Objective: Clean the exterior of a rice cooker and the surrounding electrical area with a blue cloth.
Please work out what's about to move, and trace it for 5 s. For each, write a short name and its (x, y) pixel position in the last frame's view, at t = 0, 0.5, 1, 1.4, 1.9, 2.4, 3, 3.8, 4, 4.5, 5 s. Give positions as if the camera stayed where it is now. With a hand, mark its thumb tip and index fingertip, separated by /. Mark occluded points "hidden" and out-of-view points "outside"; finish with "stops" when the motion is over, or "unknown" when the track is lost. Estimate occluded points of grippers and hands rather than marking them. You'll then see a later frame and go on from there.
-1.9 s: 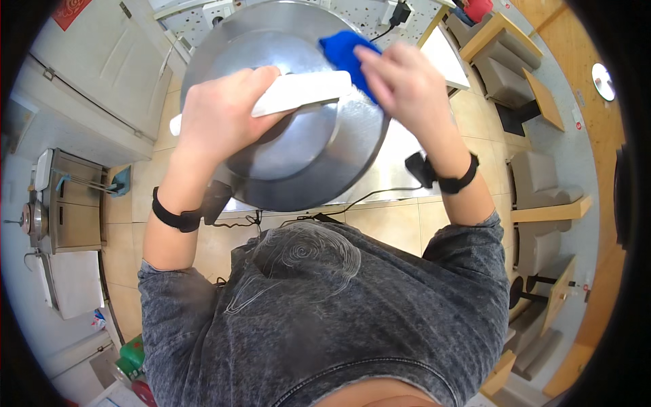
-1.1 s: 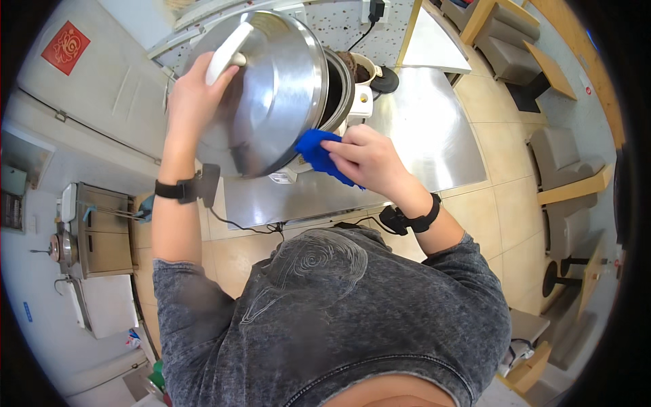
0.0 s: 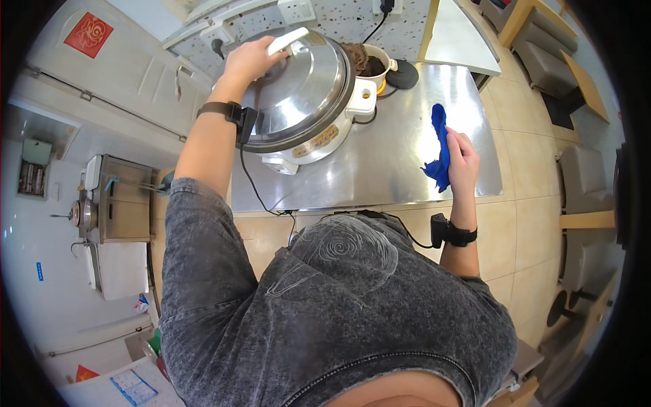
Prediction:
steel rice cooker lid with white handle: (292, 85) (287, 90) (278, 87) (275, 86) (276, 85) (269, 89) (263, 94) (262, 90) stops
blue cleaning cloth: (439, 153) (382, 92) (284, 104) (285, 96) (321, 74) (341, 50) (263, 95) (274, 77) (303, 59) (359, 40) (305, 57)
left hand: (287, 54)/(273, 44) (291, 54)/(276, 46) (266, 57)/(258, 69) (266, 58)/(257, 70) (269, 55)/(260, 67) (224, 81)/(231, 89) (240, 79)/(250, 82) (239, 80)/(248, 85) (240, 81)/(249, 85) (238, 82)/(241, 84) (276, 65)/(266, 59)
right hand: (449, 135)/(445, 127) (379, 72)/(382, 66) (293, 111)/(296, 107) (298, 102)/(293, 95) (323, 69)/(322, 65) (330, 25)/(329, 21) (248, 70)/(257, 71) (252, 61)/(264, 62) (283, 42)/(296, 41) (354, 19)/(354, 26) (293, 43)/(297, 40)

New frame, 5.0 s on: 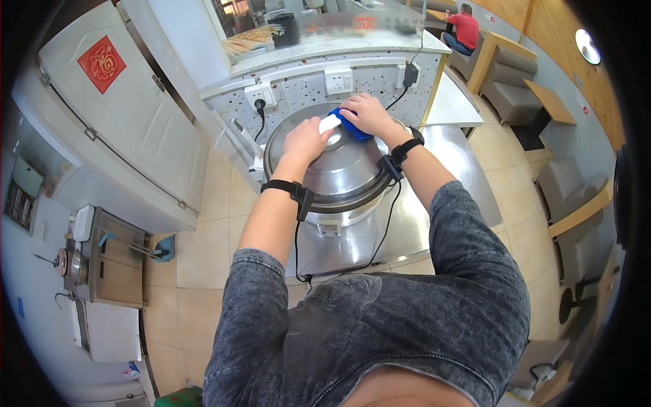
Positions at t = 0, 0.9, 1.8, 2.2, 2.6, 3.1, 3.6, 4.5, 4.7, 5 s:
blue cleaning cloth: (352, 126) (371, 94) (355, 107) (394, 92) (336, 177) (316, 200) (304, 198) (249, 175) (306, 161) (313, 147)
left hand: (331, 132)/(317, 125) (329, 131)/(317, 127) (330, 130)/(317, 125) (320, 122)/(315, 112) (322, 168)/(337, 162) (286, 188)/(293, 178) (256, 196)/(274, 179) (268, 156)/(261, 146) (299, 151)/(290, 129) (302, 144)/(299, 140)
right hand: (343, 113)/(343, 110) (382, 85)/(368, 84) (351, 89)/(358, 96) (410, 79)/(383, 79) (378, 134)/(328, 146) (337, 180)/(325, 177) (350, 168)/(331, 167) (319, 106)/(321, 105) (310, 119)/(316, 121) (313, 124)/(320, 125)

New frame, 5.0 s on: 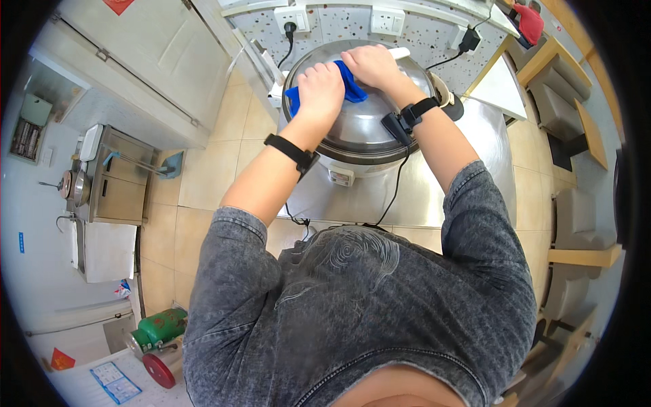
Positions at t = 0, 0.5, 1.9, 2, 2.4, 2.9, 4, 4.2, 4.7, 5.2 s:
blue cleaning cloth: (342, 85) (331, 105) (332, 106) (337, 102) (299, 101) (335, 98) (305, 79) (319, 87) (304, 78) (354, 123)
left hand: (330, 80)/(328, 74) (330, 84)/(325, 82) (326, 71)/(312, 73) (331, 69)/(314, 75) (298, 77)/(314, 82) (339, 59)/(320, 71) (312, 98)/(308, 84) (331, 112)/(328, 91) (318, 101)/(307, 81) (370, 158)/(362, 126)

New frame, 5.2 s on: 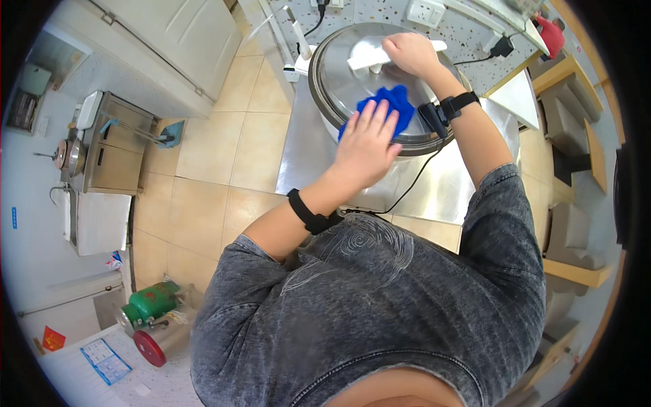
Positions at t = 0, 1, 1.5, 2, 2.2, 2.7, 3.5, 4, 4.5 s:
blue cleaning cloth: (387, 108) (385, 108) (371, 77) (354, 44) (399, 70) (396, 69) (371, 38) (391, 59) (393, 66)
left hand: (399, 147)/(394, 113) (391, 139)/(399, 115) (369, 104)/(372, 79) (352, 61)/(355, 46) (389, 81)/(398, 69) (398, 80)/(403, 76) (371, 51)/(375, 45) (396, 77)/(407, 74) (391, 79)/(402, 77)
right hand: (389, 42)/(391, 49) (394, 38)/(425, 32) (394, 55)/(400, 26) (400, 64)/(379, 30) (401, 48)/(394, 26) (399, 37)/(393, 30) (402, 42)/(398, 32) (400, 38)/(393, 32) (395, 44)/(392, 32)

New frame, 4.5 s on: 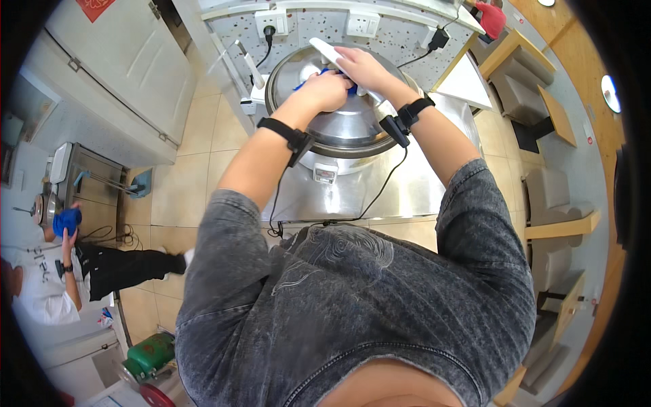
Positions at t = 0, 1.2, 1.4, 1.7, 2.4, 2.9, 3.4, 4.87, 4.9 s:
steel rice cooker lid with white handle: (339, 101) (336, 99) (337, 97) (336, 99) (356, 96) (345, 98) stops
blue cleaning cloth: (340, 81) (311, 103) (330, 120) (333, 127) (424, 115) (395, 82) (345, 80) (434, 109) (433, 106)
left hand: (340, 94)/(349, 90) (314, 129)/(314, 107) (326, 151)/(336, 125) (338, 158)/(349, 139) (433, 153)/(431, 123) (330, 70)/(316, 80) (321, 68)/(312, 75) (365, 57)/(350, 66) (365, 57)/(350, 67)
right hand: (338, 61)/(335, 51) (339, 71)/(337, 51) (337, 66)/(344, 47) (340, 63)/(365, 54) (432, 132)/(412, 115) (394, 94)/(397, 83) (339, 93)/(332, 85) (444, 95)/(437, 89) (442, 93)/(436, 87)

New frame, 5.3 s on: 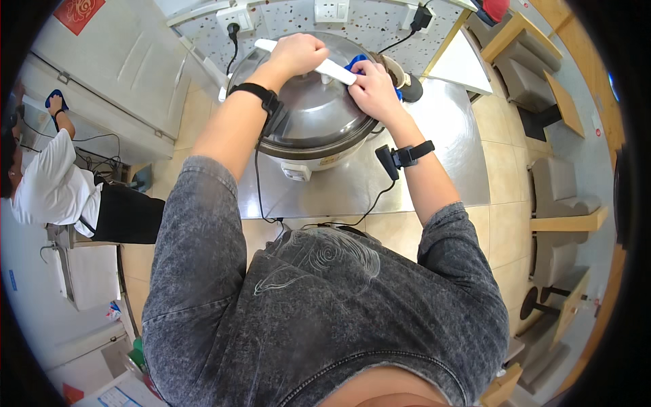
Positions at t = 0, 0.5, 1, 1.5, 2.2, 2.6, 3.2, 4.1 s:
blue cleaning cloth: (360, 66) (350, 72) (338, 97) (425, 177) (403, 256) (369, 290) (382, 281) (478, 307)
left hand: (325, 51)/(318, 57) (323, 51)/(320, 55) (319, 52)/(315, 56) (294, 46)/(284, 50) (307, 206)/(306, 197) (360, 297)/(364, 280) (382, 275)/(386, 262) (484, 296)/(488, 291)
right hand: (354, 86)/(345, 76) (364, 96)/(345, 82) (348, 119)/(332, 111) (442, 166)/(428, 156) (424, 247)/(412, 230) (375, 287)/(369, 268) (396, 279)/(397, 266) (486, 297)/(478, 298)

